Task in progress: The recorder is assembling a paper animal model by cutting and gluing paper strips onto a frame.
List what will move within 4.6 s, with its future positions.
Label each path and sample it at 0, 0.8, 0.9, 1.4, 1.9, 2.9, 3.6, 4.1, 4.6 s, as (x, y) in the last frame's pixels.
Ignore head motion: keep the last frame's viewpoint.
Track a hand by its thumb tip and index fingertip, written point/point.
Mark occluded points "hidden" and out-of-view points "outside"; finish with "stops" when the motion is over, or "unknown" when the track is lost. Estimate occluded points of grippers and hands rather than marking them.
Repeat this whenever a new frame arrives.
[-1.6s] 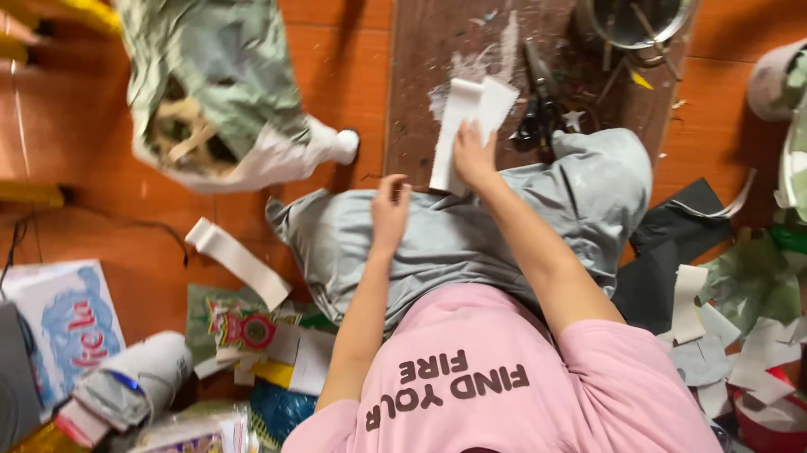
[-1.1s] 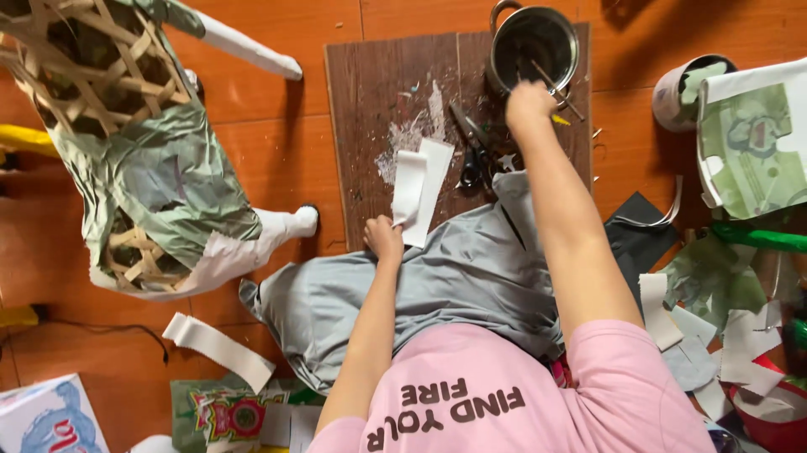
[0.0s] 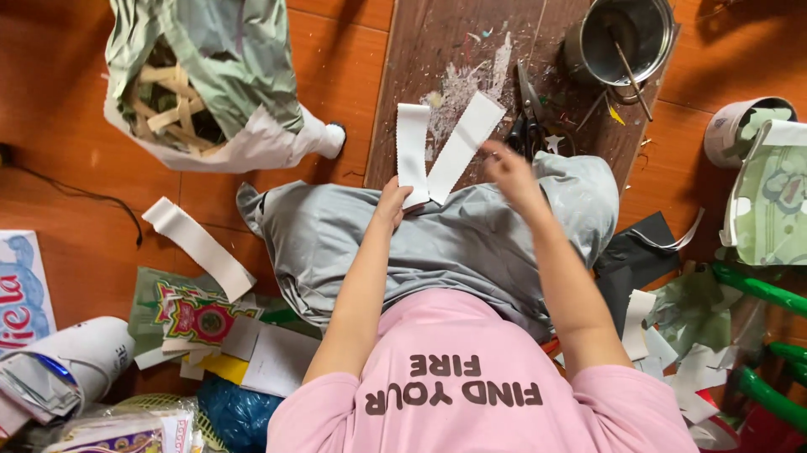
white serrated paper strip: (412, 154) (412, 150) (412, 152) (412, 157) (398, 164) (402, 137) (295, 157) (239, 97) (258, 99)
thin wooden glue brush: (472, 141) (430, 208) (431, 219) (447, 170) (444, 147) (586, 91) stops
left hand: (412, 187)/(416, 174) (411, 187)/(419, 182) (406, 182)/(417, 179) (405, 184)/(417, 179) (396, 191)/(406, 187) (416, 168)/(407, 148) (164, 214)/(163, 209) (46, 80)/(97, 101) (126, 58)/(140, 80)
right hand: (489, 164)/(480, 145) (465, 235)/(451, 221) (471, 245)/(458, 231) (482, 212)/(467, 185) (456, 177)/(448, 150) (422, 159)/(423, 154) (345, 172)/(338, 164) (272, 145)/(266, 135) (273, 128)/(281, 132)

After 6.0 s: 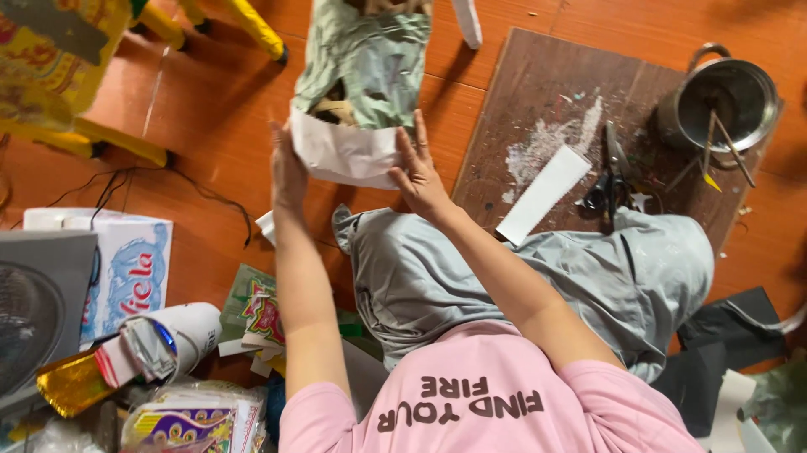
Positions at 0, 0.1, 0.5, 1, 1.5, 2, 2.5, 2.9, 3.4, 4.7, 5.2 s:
white serrated paper strip: (347, 148) (342, 152) (346, 123) stops
white serrated paper strip: hidden hidden hidden hidden (511, 170) (511, 174) (505, 167) (505, 173) (498, 175) (517, 189) (374, 131)
thin wooden glue brush: (709, 142) (709, 142) (709, 142) (717, 117) (688, 92) (533, 154) (527, 223) (538, 239) (508, 148) (731, 92) (731, 92)
left hand: (273, 131)/(300, 122) (264, 134)/(285, 121) (475, 206)/(472, 188) (517, 218)/(502, 202) (499, 201)/(495, 196) (499, 201)/(496, 190) (495, 202)/(507, 201) (493, 203)/(504, 202) (488, 206)/(501, 204) (494, 190)/(494, 178) (275, 138)/(280, 136)
right hand: (388, 169)/(396, 127) (391, 177)/(406, 130) (476, 202)/(473, 182) (702, 154)/(718, 123) (695, 142)/(682, 131) (560, 187)/(549, 172) (559, 252)/(552, 245) (571, 270)/(558, 259) (535, 185)/(520, 168) (513, 203)/(513, 169) (464, 142)/(454, 139)

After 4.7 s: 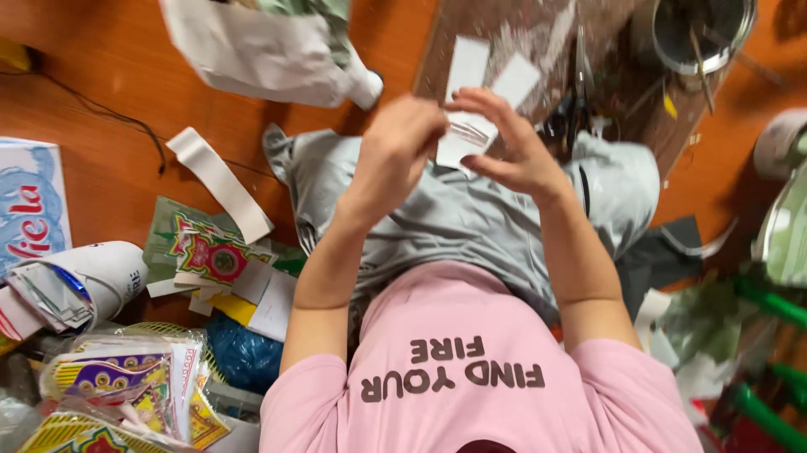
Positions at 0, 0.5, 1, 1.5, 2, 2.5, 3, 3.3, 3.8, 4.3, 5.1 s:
white serrated paper strip: (464, 133) (212, 42) outside outside outside outside outside outside outside stops
thin wooden glue brush: (744, 57) (744, 57) (744, 57) (744, 57) (744, 57) (744, 57) (744, 57) (744, 57) (744, 57) (757, 22) outside
left hand: (436, 135)/(436, 121) (114, 41)/(125, 37) outside outside outside outside outside outside (319, 123)/(327, 120) (447, 132)/(430, 116) (449, 124)/(451, 117)
right hand: (458, 152)/(461, 109) (403, 68)/(391, 62) outside outside/(337, 6) outside outside (311, 25)/outside (311, 33)/outside (553, 36)/(550, 23) (711, 64)/(713, 45) (609, 73)/(598, 62)

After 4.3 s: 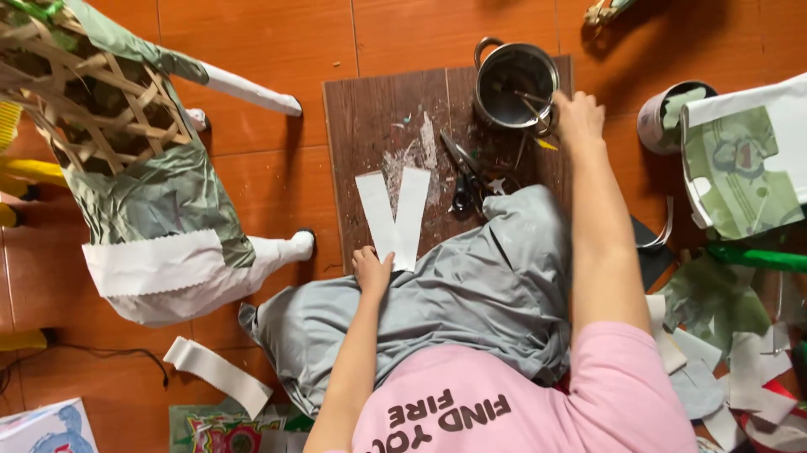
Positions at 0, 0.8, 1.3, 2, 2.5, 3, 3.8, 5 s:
white serrated paper strip: (377, 216) (388, 212) (383, 214) (379, 210) (380, 216) (358, 220) (313, 239) (184, 190)
thin wooden glue brush: (540, 101) (436, 126) (366, 189) (413, 270) (364, 193) (501, 118) (520, 115) (520, 115)
left hand: (393, 253)/(374, 247) (395, 244)/(395, 236) (393, 244)/(401, 237) (386, 246)/(396, 240) (389, 258)/(383, 248) (366, 260)/(368, 253) (274, 272)/(271, 258) (126, 190)/(149, 206)
right hand: (564, 112)/(556, 99) (485, 160)/(472, 156) (412, 206)/(403, 197) (462, 287)/(449, 279) (404, 214)/(389, 205) (503, 143)/(499, 137) (354, 192)/(350, 187) (240, 190)/(247, 204)

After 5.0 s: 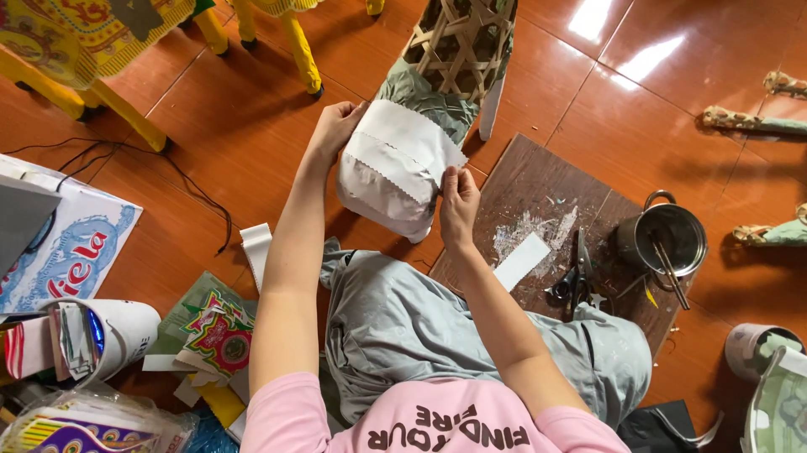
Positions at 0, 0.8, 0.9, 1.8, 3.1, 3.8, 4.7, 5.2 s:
white serrated paper strip: (414, 136) (402, 138) (403, 140) (397, 130) stops
white serrated paper strip: (520, 262) (520, 262) (520, 262) (520, 262) (490, 255) (482, 248) stops
thin wooden glue brush: (667, 272) (667, 272) (667, 272) (667, 272) (637, 240) (516, 244) (498, 309) (503, 218)
left hand: (366, 100)/(365, 124) (345, 112)/(351, 101) (343, 110)/(359, 107) (232, 134)/(246, 115) (470, 277)/(470, 265) (473, 280)/(469, 267) (471, 270)/(479, 273) (467, 268)/(477, 274)
right hand: (453, 168)/(442, 181) (453, 175)/(474, 155) (446, 181)/(468, 154) (467, 232)/(491, 207) (621, 269)/(614, 273) (535, 276)/(534, 259) (520, 347)/(511, 336) (510, 255)/(505, 236)

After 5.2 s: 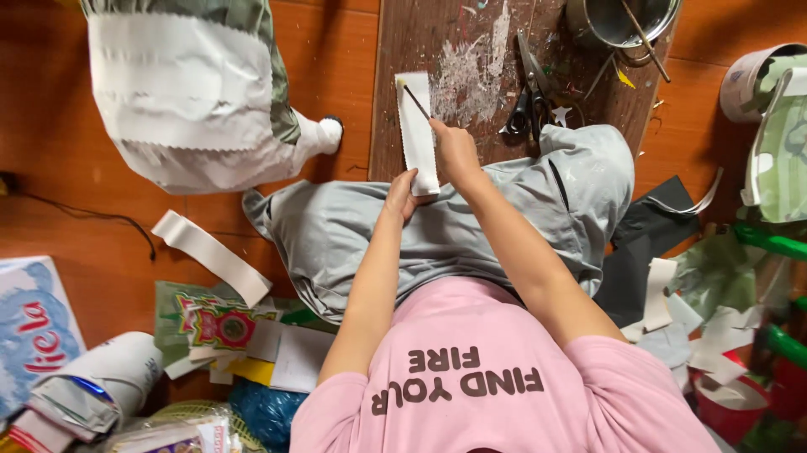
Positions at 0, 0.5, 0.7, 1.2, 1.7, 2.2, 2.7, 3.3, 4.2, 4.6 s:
white serrated paper strip: (417, 132) (411, 136) (405, 134) (396, 136) (274, 70) (180, 53) (183, 60) (147, 68) hidden hidden
thin wooden glue brush: (415, 102) (439, 127) (455, 80) (599, 87) stops
left hand: (415, 168)/(428, 167) (407, 190)/(401, 172) (404, 197)/(411, 185) (406, 157)/(404, 153) (164, 90)/(160, 81) (70, 22)/(101, 58) (122, 42)/(155, 44) (38, 68)/(76, 53) (253, 130)/(267, 127) (343, 126)/(345, 119)
right hand: (445, 138)/(430, 119) (460, 161)/(445, 143) (468, 109)/(461, 91) (579, 92)/(561, 84) (377, 90)/(384, 92) (253, 82)/(253, 77) (263, 79)/(230, 81) (235, 109)/(241, 47) (595, 204)/(614, 198) (625, 237)/(637, 236)

